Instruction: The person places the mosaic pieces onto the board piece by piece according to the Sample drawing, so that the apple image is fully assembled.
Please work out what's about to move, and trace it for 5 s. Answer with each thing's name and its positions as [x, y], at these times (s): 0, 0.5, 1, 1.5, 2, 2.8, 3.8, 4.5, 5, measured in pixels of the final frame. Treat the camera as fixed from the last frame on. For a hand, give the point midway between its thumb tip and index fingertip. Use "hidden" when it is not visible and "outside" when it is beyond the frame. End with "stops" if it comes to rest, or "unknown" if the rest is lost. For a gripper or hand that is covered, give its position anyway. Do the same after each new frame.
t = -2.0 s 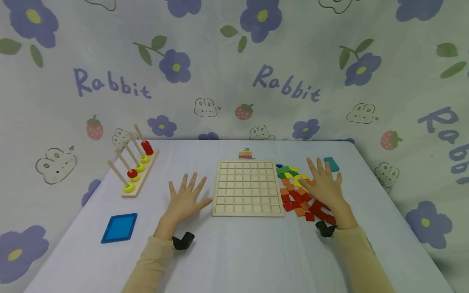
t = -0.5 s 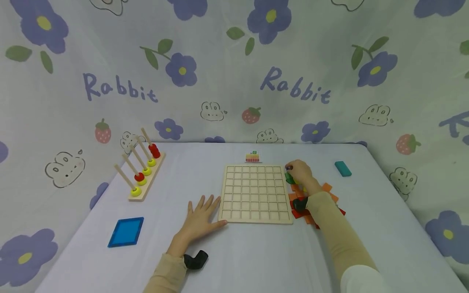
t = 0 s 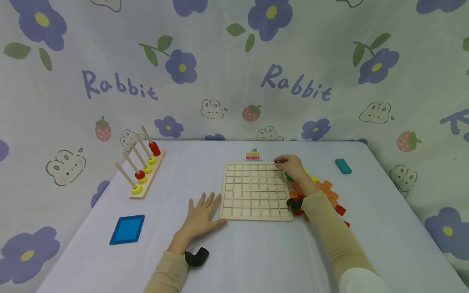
blue semicircle mosaic piece: [276, 161] [255, 167] [245, 170] stops
right hand: [272, 163] [251, 165] [241, 169] [241, 172] [239, 173] [239, 172] [248, 162] [292, 161] [301, 176]

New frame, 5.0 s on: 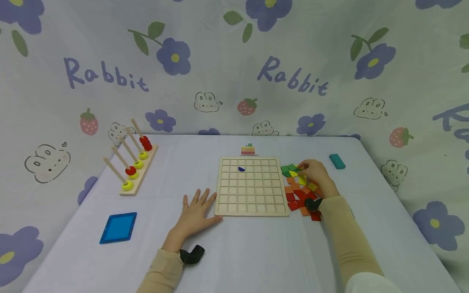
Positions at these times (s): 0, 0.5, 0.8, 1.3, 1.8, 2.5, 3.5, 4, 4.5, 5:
green mosaic piece: [299, 168] [299, 171] [297, 168] [264, 159] [251, 160] stops
right hand: [296, 172] [297, 174] [295, 168] [260, 156] [248, 159] [246, 162] [282, 148] [295, 158] [291, 165] [289, 168]

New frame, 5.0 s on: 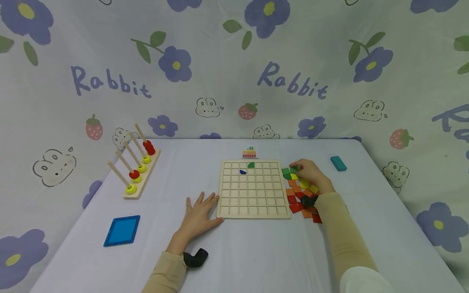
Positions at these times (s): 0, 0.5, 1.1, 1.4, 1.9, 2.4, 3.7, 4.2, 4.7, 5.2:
green mosaic piece: [294, 170] [278, 163] [259, 163] stops
green mosaic piece: [287, 177] [287, 177] hidden hidden hidden hidden [288, 170] [268, 165] [259, 170] [259, 170]
right hand: [290, 170] [273, 165] [253, 167] [254, 168] [255, 168] [256, 168] [285, 172] [265, 167] [255, 172] [256, 172]

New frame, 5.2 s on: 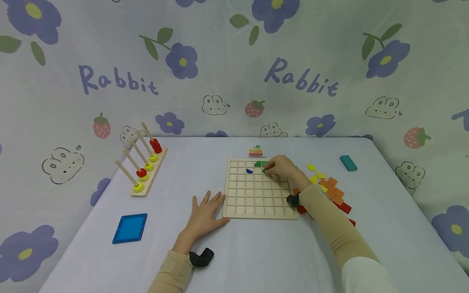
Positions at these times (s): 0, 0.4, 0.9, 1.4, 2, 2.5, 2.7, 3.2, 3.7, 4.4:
green mosaic piece: hidden [295, 169] [295, 169] [295, 169] [291, 167] [261, 160] [256, 165] [258, 170] stops
right hand: [261, 172] [260, 172] [268, 167] [288, 168] [286, 167] [255, 165] [250, 168] [253, 174] stops

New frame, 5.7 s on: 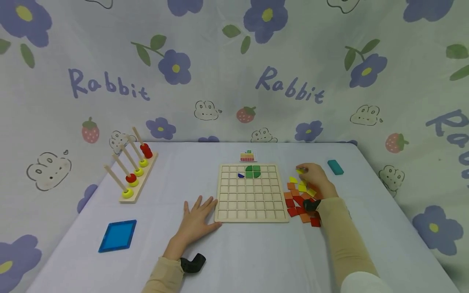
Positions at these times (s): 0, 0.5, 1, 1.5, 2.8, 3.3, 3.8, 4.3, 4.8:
yellow mosaic piece: [300, 172] [294, 166] [255, 167] [228, 173] [223, 184] stops
right hand: [296, 173] [290, 166] [249, 167] [221, 174] [216, 186] [218, 184] [218, 183] [221, 180] [254, 163]

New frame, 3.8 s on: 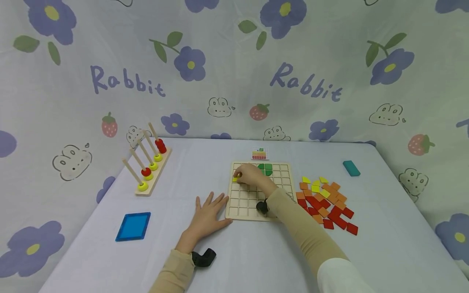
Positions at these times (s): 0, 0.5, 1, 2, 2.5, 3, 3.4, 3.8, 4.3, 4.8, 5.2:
yellow mosaic piece: [316, 189] [316, 189] [316, 188] [315, 187] [284, 170] [242, 172] [243, 178] stops
right hand: [230, 180] [233, 177] [267, 161] [311, 191] [278, 172] [238, 176] [239, 181] [239, 181] [252, 173] [301, 171] [301, 183]

